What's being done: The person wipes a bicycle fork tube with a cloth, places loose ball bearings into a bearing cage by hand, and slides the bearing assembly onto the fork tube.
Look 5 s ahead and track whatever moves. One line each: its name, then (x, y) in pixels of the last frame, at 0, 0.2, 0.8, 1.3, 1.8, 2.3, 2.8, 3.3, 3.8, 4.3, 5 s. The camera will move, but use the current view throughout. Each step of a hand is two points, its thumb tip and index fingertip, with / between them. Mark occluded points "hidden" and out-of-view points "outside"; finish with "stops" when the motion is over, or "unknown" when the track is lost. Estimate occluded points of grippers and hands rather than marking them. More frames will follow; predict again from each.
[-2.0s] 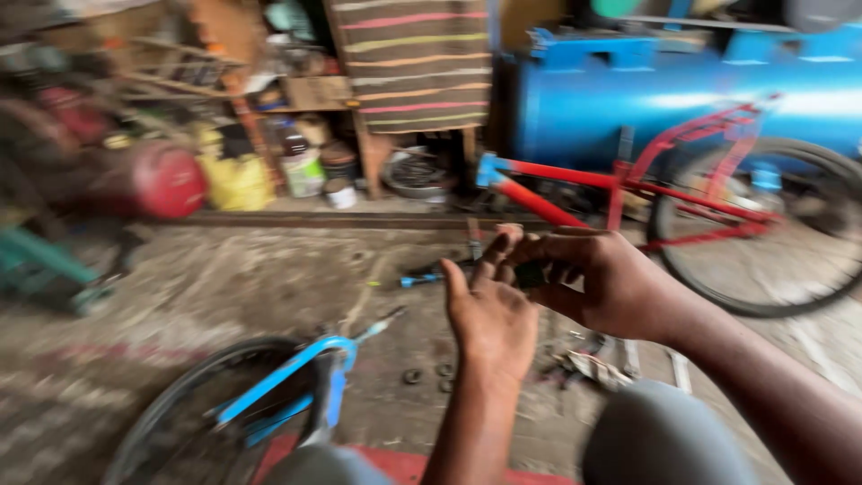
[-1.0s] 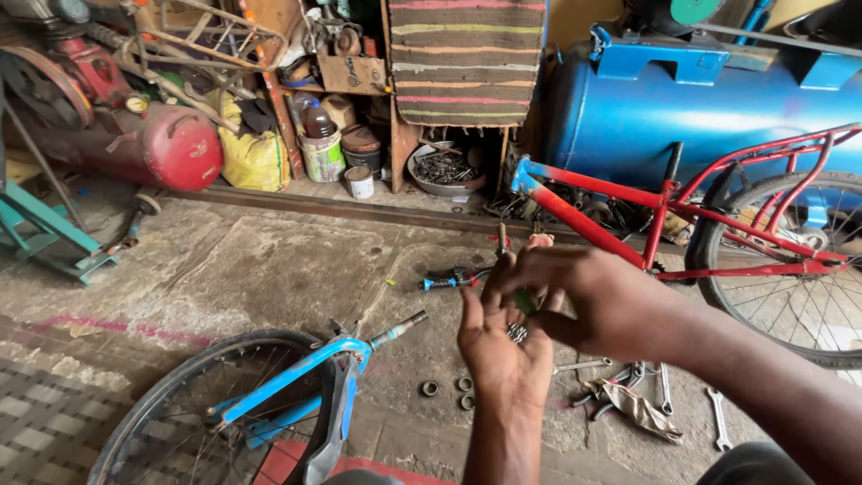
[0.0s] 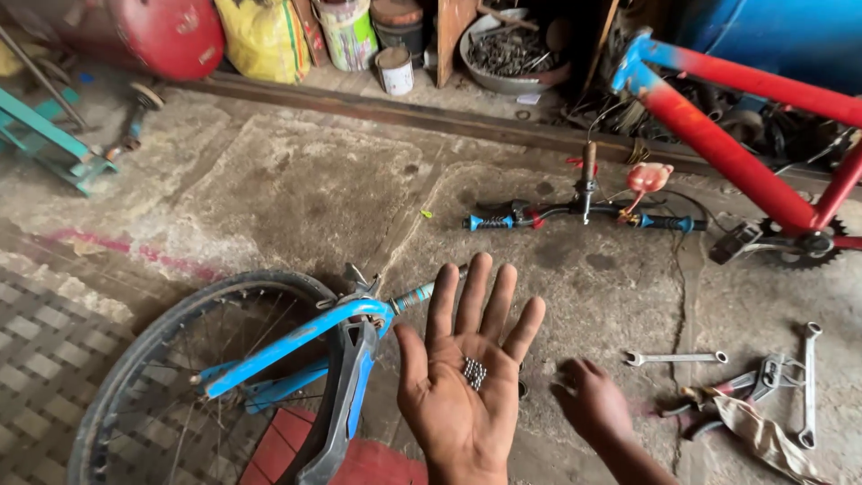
bunch of small steel ball bearings: (474, 373) (462, 371) (478, 426) outside hidden outside hidden hidden hidden hidden hidden
left hand: (392, 328)/(449, 269) (386, 329)/(442, 271) (383, 370)/(455, 302) outside unknown
right hand: (553, 386)/(561, 370) (510, 355)/(522, 349) (543, 312)/(543, 303) outside unknown

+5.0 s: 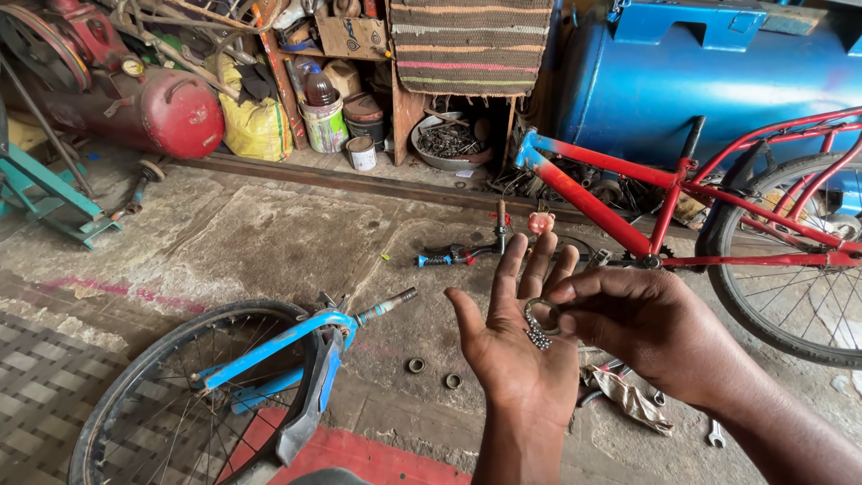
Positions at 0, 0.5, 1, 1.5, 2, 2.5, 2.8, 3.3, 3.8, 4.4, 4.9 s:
bunch of small steel ball bearings: (539, 338) (551, 344) (554, 347) (534, 340) (533, 333) (551, 343) (538, 340) (525, 335) (546, 346) (549, 344) (521, 333)
metal bearing ring: (541, 317) (559, 275) (554, 281) (545, 304) (544, 310) (558, 281) (549, 296) (536, 319) (557, 276) (558, 280) (540, 314)
left hand: (441, 291)/(522, 237) (530, 277)/(558, 245) (527, 278)/(551, 255) (443, 289)/(522, 246) (450, 282)/(519, 238) (515, 273)/(550, 245) (455, 280)/(533, 245) (430, 289)/(513, 235) (519, 277)/(545, 245) (514, 272)/(552, 250) (420, 298)/(495, 229)
right hand: (572, 327)/(556, 302) (591, 284)/(579, 263) (582, 292)/(572, 269) (571, 322)/(557, 297) (572, 321)/(556, 295) (590, 296)/(574, 270) (572, 314)/(562, 288) (555, 335)/(537, 305) (587, 286)/(572, 260) (588, 290)/(574, 264) (564, 330)/(547, 301)

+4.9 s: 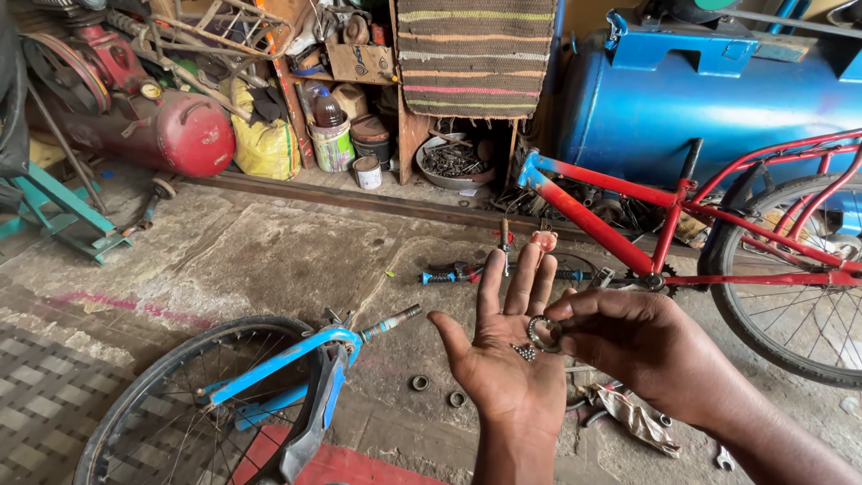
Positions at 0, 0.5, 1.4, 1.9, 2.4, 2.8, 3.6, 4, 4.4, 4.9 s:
bunch of small steel ball bearings: (525, 352) (537, 355) (533, 350) (521, 351) (521, 355) (523, 356) (561, 371) (561, 371) (541, 366) (543, 364)
metal bearing ring: (544, 333) (551, 311) (554, 321) (548, 330) (548, 335) (540, 337) (568, 288) (562, 293) (552, 323) (544, 341)
left hand: (427, 316)/(500, 249) (474, 295)/(522, 256) (429, 315)/(506, 242) (407, 330)/(478, 237) (405, 333)/(476, 239) (406, 331)/(480, 240) (538, 298)/(551, 259) (532, 295)/(554, 268) (446, 309)/(531, 260) (443, 306)/(530, 253)
right hand: (568, 349)/(551, 321) (582, 322)/(564, 296) (582, 335)/(570, 311) (579, 346)/(564, 323) (578, 351)/(566, 325) (567, 357)/(555, 332) (600, 300)/(591, 276) (592, 309)/(582, 285) (580, 333)/(569, 313) (574, 360)/(555, 327)

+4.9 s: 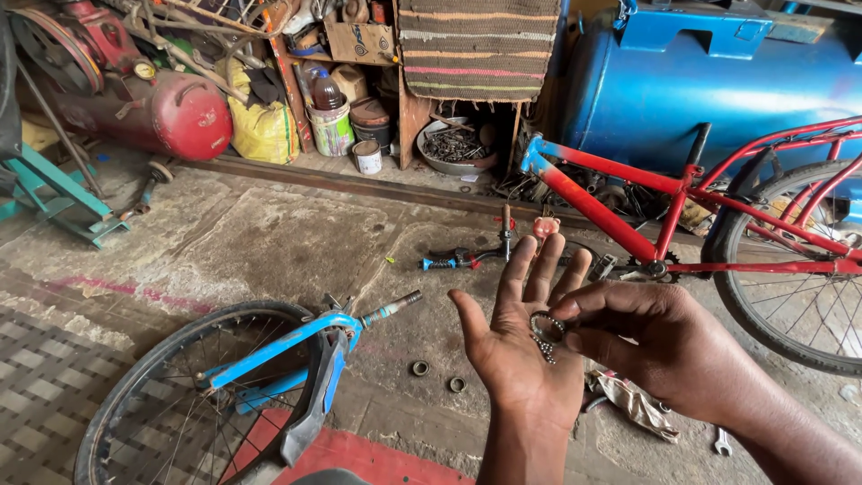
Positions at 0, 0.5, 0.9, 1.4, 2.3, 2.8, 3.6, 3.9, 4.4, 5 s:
bunch of small steel ball bearings: (545, 350) (558, 355) (569, 353) (550, 346) (552, 344) (550, 344) (529, 338) (540, 341) (559, 346) (558, 346)
metal bearing ring: (547, 327) (562, 285) (570, 277) (556, 301) (565, 278) (558, 291) (536, 326) (551, 295) (568, 274) (567, 276)
left hand: (444, 292)/(534, 238) (513, 281)/(549, 245) (540, 281)/(560, 241) (473, 274)/(553, 246) (518, 271)/(550, 243) (480, 273)/(554, 246) (435, 289)/(517, 234) (488, 269)/(538, 242) (539, 281)/(557, 240) (535, 280)/(557, 243)
right hand: (577, 346)/(557, 313) (597, 295)/(585, 274) (605, 287)/(595, 266) (587, 311)/(573, 289) (598, 292)/(584, 267) (591, 302)/(578, 283) (565, 343)/(545, 312) (585, 306)/(570, 283) (602, 282)/(590, 263) (600, 285)/(591, 266)

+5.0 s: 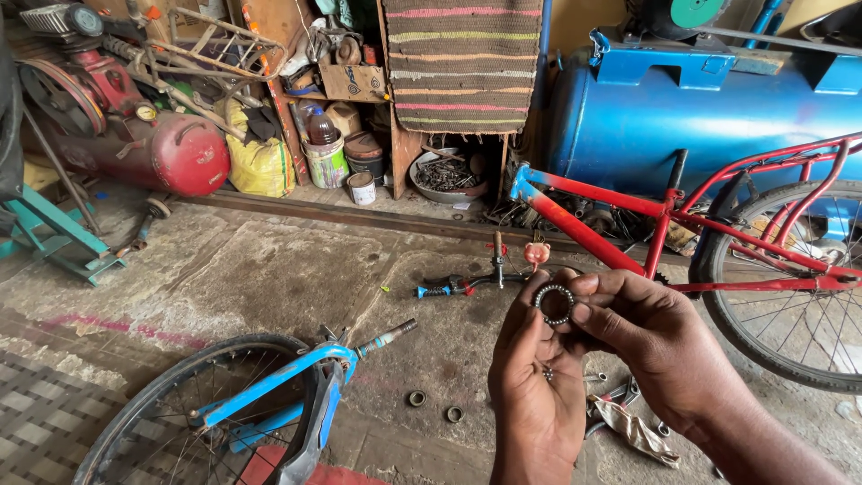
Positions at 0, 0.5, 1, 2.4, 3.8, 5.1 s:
bunch of small steel ball bearings: (548, 373) (546, 371) (539, 368) (547, 370) (413, 345) (405, 352)
metal bearing ring: (554, 303) (558, 300) (552, 305) (550, 298) (482, 421) hidden
left hand: (523, 309)/(543, 272) (530, 308)/(545, 270) (514, 302)/(535, 277) (526, 304)/(536, 269) (354, 320)/(399, 281) (346, 335)/(395, 295)
right hand: (586, 311)/(576, 293) (591, 306)/(578, 289) (584, 317)/(572, 291) (580, 323)/(571, 280) (481, 427)/(486, 396) (438, 424)/(443, 411)

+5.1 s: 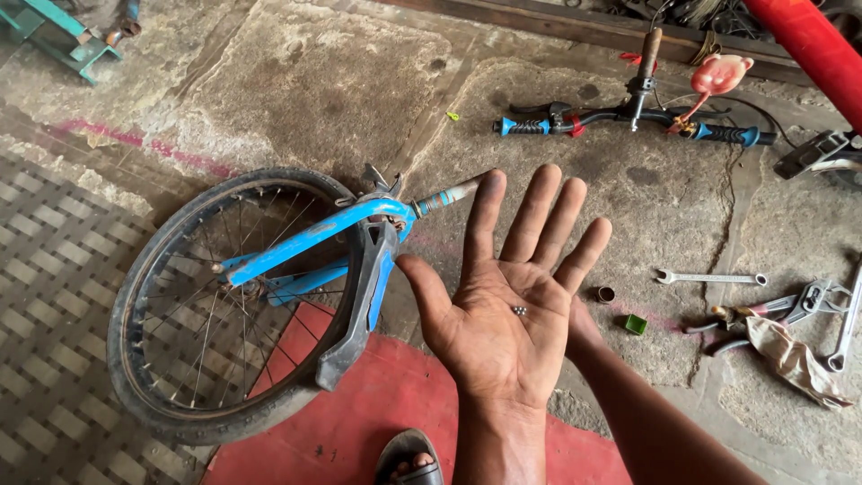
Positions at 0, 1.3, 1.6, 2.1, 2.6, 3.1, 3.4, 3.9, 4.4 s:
bunch of small steel ball bearings: (520, 310) (601, 408) outside hidden outside hidden outside outside hidden
metal bearing ring: hidden (671, 244) outside hidden outside hidden hidden outside hidden
left hand: (391, 265)/(499, 169) (366, 352)/(538, 154) (462, 448)/outside unknown
right hand: (520, 322)/(528, 305) (701, 221)/(675, 192) unknown

